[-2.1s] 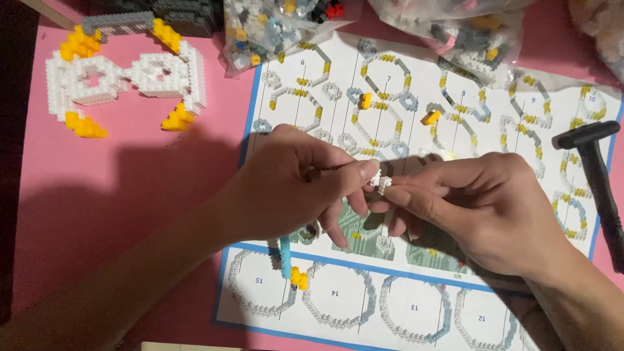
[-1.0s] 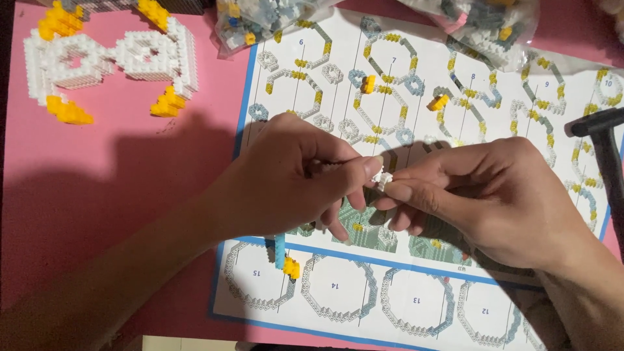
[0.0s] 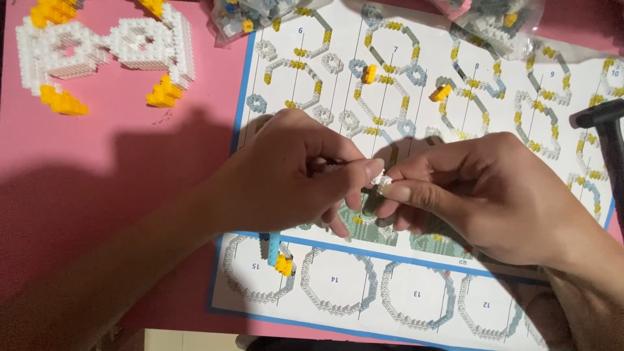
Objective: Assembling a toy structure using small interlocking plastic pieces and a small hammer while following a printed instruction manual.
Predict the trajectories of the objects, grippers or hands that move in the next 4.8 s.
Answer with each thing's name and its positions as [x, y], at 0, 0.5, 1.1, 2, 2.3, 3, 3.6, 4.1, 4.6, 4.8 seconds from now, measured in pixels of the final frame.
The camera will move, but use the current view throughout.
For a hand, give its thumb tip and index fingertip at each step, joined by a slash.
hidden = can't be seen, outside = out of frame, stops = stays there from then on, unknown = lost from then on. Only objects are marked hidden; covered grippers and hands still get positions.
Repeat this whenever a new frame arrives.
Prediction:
small black hammer: [614, 161] [614, 161] [614, 161] outside [479, 234] [572, 196] outside outside stops
curved blue, yellow and white block strip: [274, 239] [275, 238] [276, 236] [300, 296] [300, 296] [300, 296] [312, 254] [269, 206] [284, 195] [286, 198]
tiny white block: [385, 182] [384, 182] [385, 177] [401, 191] [401, 191] [401, 191] [387, 192] [373, 194] [374, 188] [376, 188]
tiny yellow block: [441, 93] [441, 93] [441, 93] [441, 93] [441, 93] [441, 93] [441, 93] [441, 93] [450, 94] [454, 94]
left hand: [377, 167]/[352, 213] [378, 164]/[350, 210] [379, 164]/[350, 213] [414, 289]/[425, 130] [413, 302]/[419, 130] [413, 282]/[421, 127] [395, 218]/[385, 189] [376, 185]/[368, 182] [367, 182]/[369, 165] [361, 190]/[371, 172]
right hand: [388, 190]/[373, 209] [386, 189]/[378, 213] [391, 187]/[377, 202] outside [523, 290]/[511, 270] [604, 260]/[577, 245] outside [455, 119]/[455, 71] [470, 109]/[454, 77] [477, 109]/[458, 85]

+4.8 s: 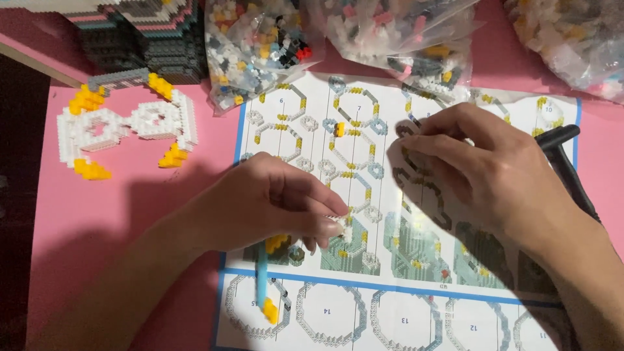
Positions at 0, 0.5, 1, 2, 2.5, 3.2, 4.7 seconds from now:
curved blue, yellow and white block strip: [274, 244] [280, 253] [282, 252] [276, 251] [260, 272] [263, 276] [267, 283]
tiny white block: [346, 230] [346, 225] [345, 218] [349, 208] [344, 208] [345, 213] [345, 219]
tiny yellow block: [409, 146] [416, 146] [421, 138] [365, 204] [358, 212] [353, 220] [353, 221]
left hand: [332, 233]/[343, 217] [337, 233]/[343, 230] [335, 220]/[345, 233] [338, 203]/[335, 233] [337, 198]/[337, 228] [342, 202]/[328, 235] [341, 210]/[334, 242]
right hand: [426, 157]/[406, 141] [423, 155]/[415, 136] [430, 144]/[435, 134] [370, 217]/[359, 211] [364, 215]/[351, 229] [364, 221]/[342, 235] [360, 221]/[347, 237]

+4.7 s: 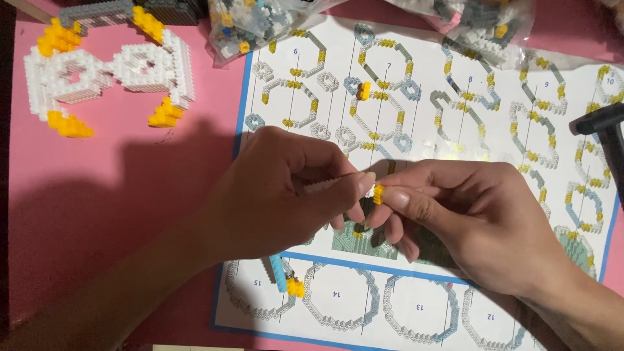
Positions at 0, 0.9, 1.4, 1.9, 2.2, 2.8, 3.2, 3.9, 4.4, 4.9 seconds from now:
small black hammer: [615, 166] [615, 166] [615, 166] [615, 166] [615, 166] [615, 166] [615, 166] outside [466, 241] [579, 189]
curved blue, yellow and white block strip: [275, 260] [278, 260] [281, 257] [288, 256] [283, 256] [287, 257] [280, 256] [393, 213] stops
tiny yellow block: [378, 194] [377, 193] [376, 191] [377, 190] [380, 189] [378, 189] [380, 189] [399, 205] stops
left hand: [367, 180]/[355, 217] [366, 180]/[354, 218] [367, 177]/[357, 217] [368, 175]/[361, 209] [372, 173]/[364, 208] [368, 175]/[363, 210] [369, 173]/[359, 211] [427, 337]/[423, 171] [417, 349]/[423, 164] [388, 233]/[379, 163]
right hand: [385, 194]/[368, 212] [386, 189]/[369, 211] [387, 191]/[374, 213] [387, 187]/[367, 206] [390, 189]/[370, 201] [388, 186]/[374, 211] [387, 192]/[368, 204] [620, 235]/outside [517, 308]/[509, 306] [610, 271]/[597, 271]

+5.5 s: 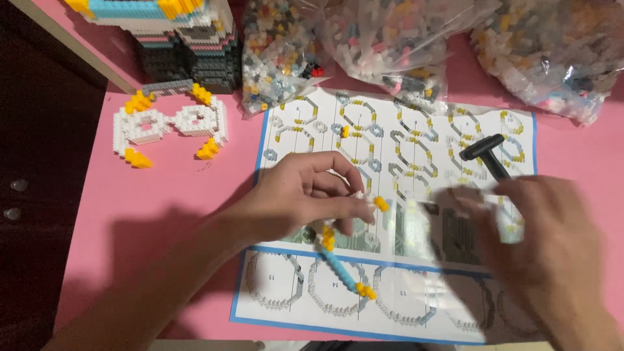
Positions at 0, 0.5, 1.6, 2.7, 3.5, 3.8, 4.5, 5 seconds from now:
curved blue, yellow and white block strip: [328, 237] [306, 209] [290, 208] [286, 230] [288, 234] [288, 238] [289, 241] [359, 204]
tiny yellow block: [381, 204] [360, 181] [352, 171] [353, 185] [354, 187] [353, 190] [353, 190] [383, 212]
tiny yellow block: [344, 132] hidden [367, 188] [362, 192] [361, 193] [361, 196] [359, 193] [388, 218]
left hand: [368, 212]/[358, 203] [355, 173]/[349, 187] [343, 158]/[351, 186] [349, 169]/[347, 202] [349, 171]/[352, 200] [349, 174]/[352, 201] [348, 173]/[351, 201] [380, 207]/[365, 165]
right hand: [480, 204]/[495, 188] [352, 135]/[375, 143] [374, 191]/[362, 183] [367, 186]/[351, 194] [366, 187]/[349, 188] [365, 190]/[350, 195] [360, 187]/[349, 202] [520, 194]/[523, 170]

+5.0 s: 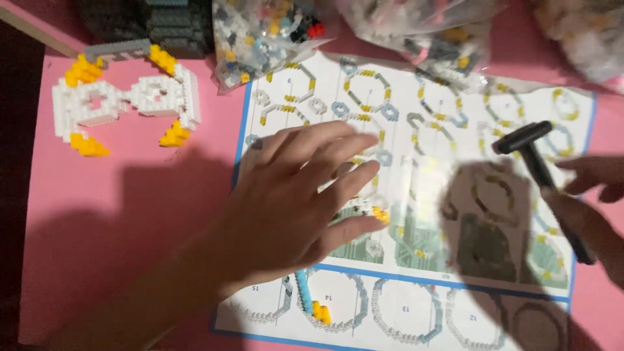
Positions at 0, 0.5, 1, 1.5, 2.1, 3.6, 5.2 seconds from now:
small black hammer: [546, 183] [581, 207] [452, 261] [447, 228] [560, 174] [566, 170] [566, 170]
curved blue, yellow and white block strip: [301, 278] [301, 278] [301, 278] [301, 278] [301, 278] [500, 247] [477, 225]
tiny yellow block: [377, 212] [377, 212] [377, 212] [377, 212] [377, 212] [415, 291] [415, 273]
tiny yellow block: [383, 215] [383, 215] [383, 215] [383, 215] [383, 215] [407, 290] [405, 267]
left hand: [385, 222]/[368, 170] [381, 319]/[345, 206] [371, 310]/[338, 212] [371, 334]/[337, 226] [345, 328]/[309, 265] [451, 199]/[429, 139] [334, 273]/[359, 144]
right hand: [559, 197]/[567, 166] [614, 270]/[622, 274] [507, 316]/[505, 297] [504, 291]/[500, 289] [598, 234]/[603, 237] [474, 257]/[470, 270] unknown

